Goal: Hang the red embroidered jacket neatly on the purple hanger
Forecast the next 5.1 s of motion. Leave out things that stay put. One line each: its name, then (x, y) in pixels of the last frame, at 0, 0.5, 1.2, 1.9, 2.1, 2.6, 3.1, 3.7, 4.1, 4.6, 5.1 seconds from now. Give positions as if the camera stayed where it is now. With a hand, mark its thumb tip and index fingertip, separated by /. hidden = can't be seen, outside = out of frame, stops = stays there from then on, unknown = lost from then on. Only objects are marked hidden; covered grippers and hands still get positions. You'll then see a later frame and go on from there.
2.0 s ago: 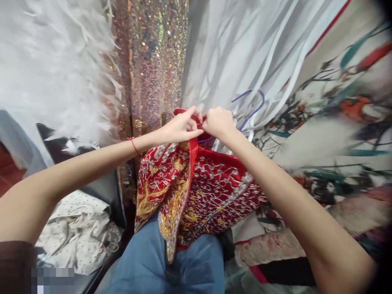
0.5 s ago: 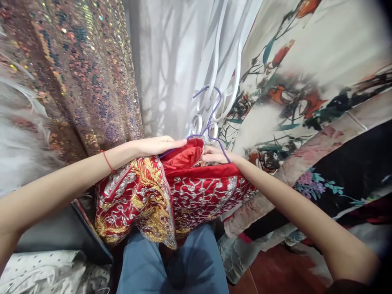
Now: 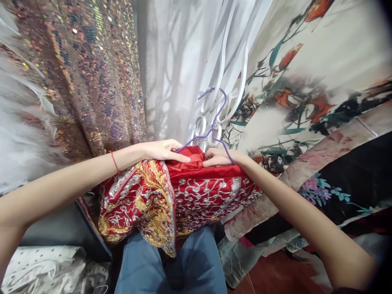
red embroidered jacket: (175, 194) (176, 189) (186, 182) (195, 188) (197, 191) (205, 194) (208, 195) (215, 193) (195, 190) (196, 189) (209, 189)
left hand: (191, 163)/(185, 166) (192, 155)/(193, 158) (181, 148)/(174, 147) (181, 148)/(183, 141) (181, 148)/(182, 144) (196, 155)/(192, 138) (269, 181)/(247, 171) (249, 153)/(248, 148) (234, 163)/(242, 155) (225, 158)/(220, 155) (218, 165)/(215, 161)

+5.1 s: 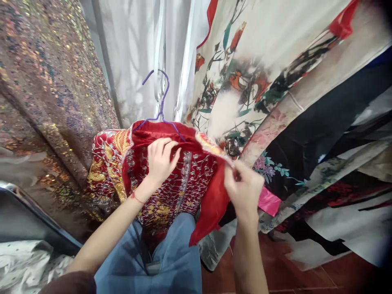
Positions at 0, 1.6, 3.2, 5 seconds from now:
red embroidered jacket: (162, 173) (156, 161) stops
left hand: (176, 151)/(172, 146) (153, 164)/(151, 165) unknown
right hand: (228, 166)/(231, 180) (155, 166)/(152, 166) (170, 211)/(170, 211) (159, 229)/(161, 225)

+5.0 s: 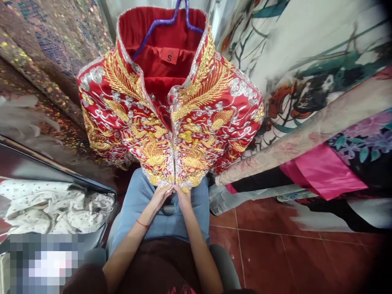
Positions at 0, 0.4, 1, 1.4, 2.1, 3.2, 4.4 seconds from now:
left hand: (173, 184)/(173, 184) (173, 185)/(169, 189) (174, 187)/(172, 184) (171, 185)/(171, 180) (170, 183)/(168, 175) (171, 185)/(167, 181) (168, 187)/(168, 185)
right hand: (174, 185)/(177, 182) (178, 188)/(184, 179) (176, 187)/(187, 176) (175, 188)/(186, 176) (173, 185)/(183, 172) (166, 196)/(169, 207) (168, 159)/(166, 166)

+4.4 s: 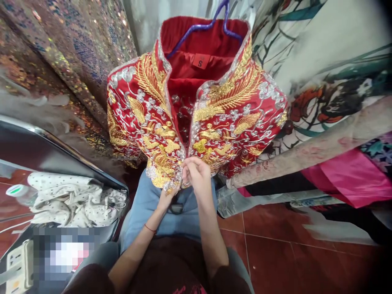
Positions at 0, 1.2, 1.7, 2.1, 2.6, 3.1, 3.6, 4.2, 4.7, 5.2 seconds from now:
red embroidered jacket: (191, 118) (188, 120) (189, 121) (188, 122) (189, 123) (191, 131) (195, 128) (192, 126) (192, 121) (190, 121)
left hand: (180, 188)/(178, 186) (182, 163)/(181, 165) (181, 167)/(182, 167) (180, 166)/(181, 165) (187, 158)/(182, 163) (156, 76)/(151, 70) (151, 62)/(144, 76) (140, 69)/(134, 71) (172, 73)/(147, 85) (170, 73)/(147, 85)
right hand: (185, 160)/(183, 167) (177, 157)/(181, 161) (180, 152)/(181, 164) (179, 157)/(177, 159) (189, 108)/(187, 118) (216, 95)/(225, 62) (248, 97)/(270, 61) (266, 103)/(270, 97) (254, 81)/(250, 106) (254, 85)/(251, 107)

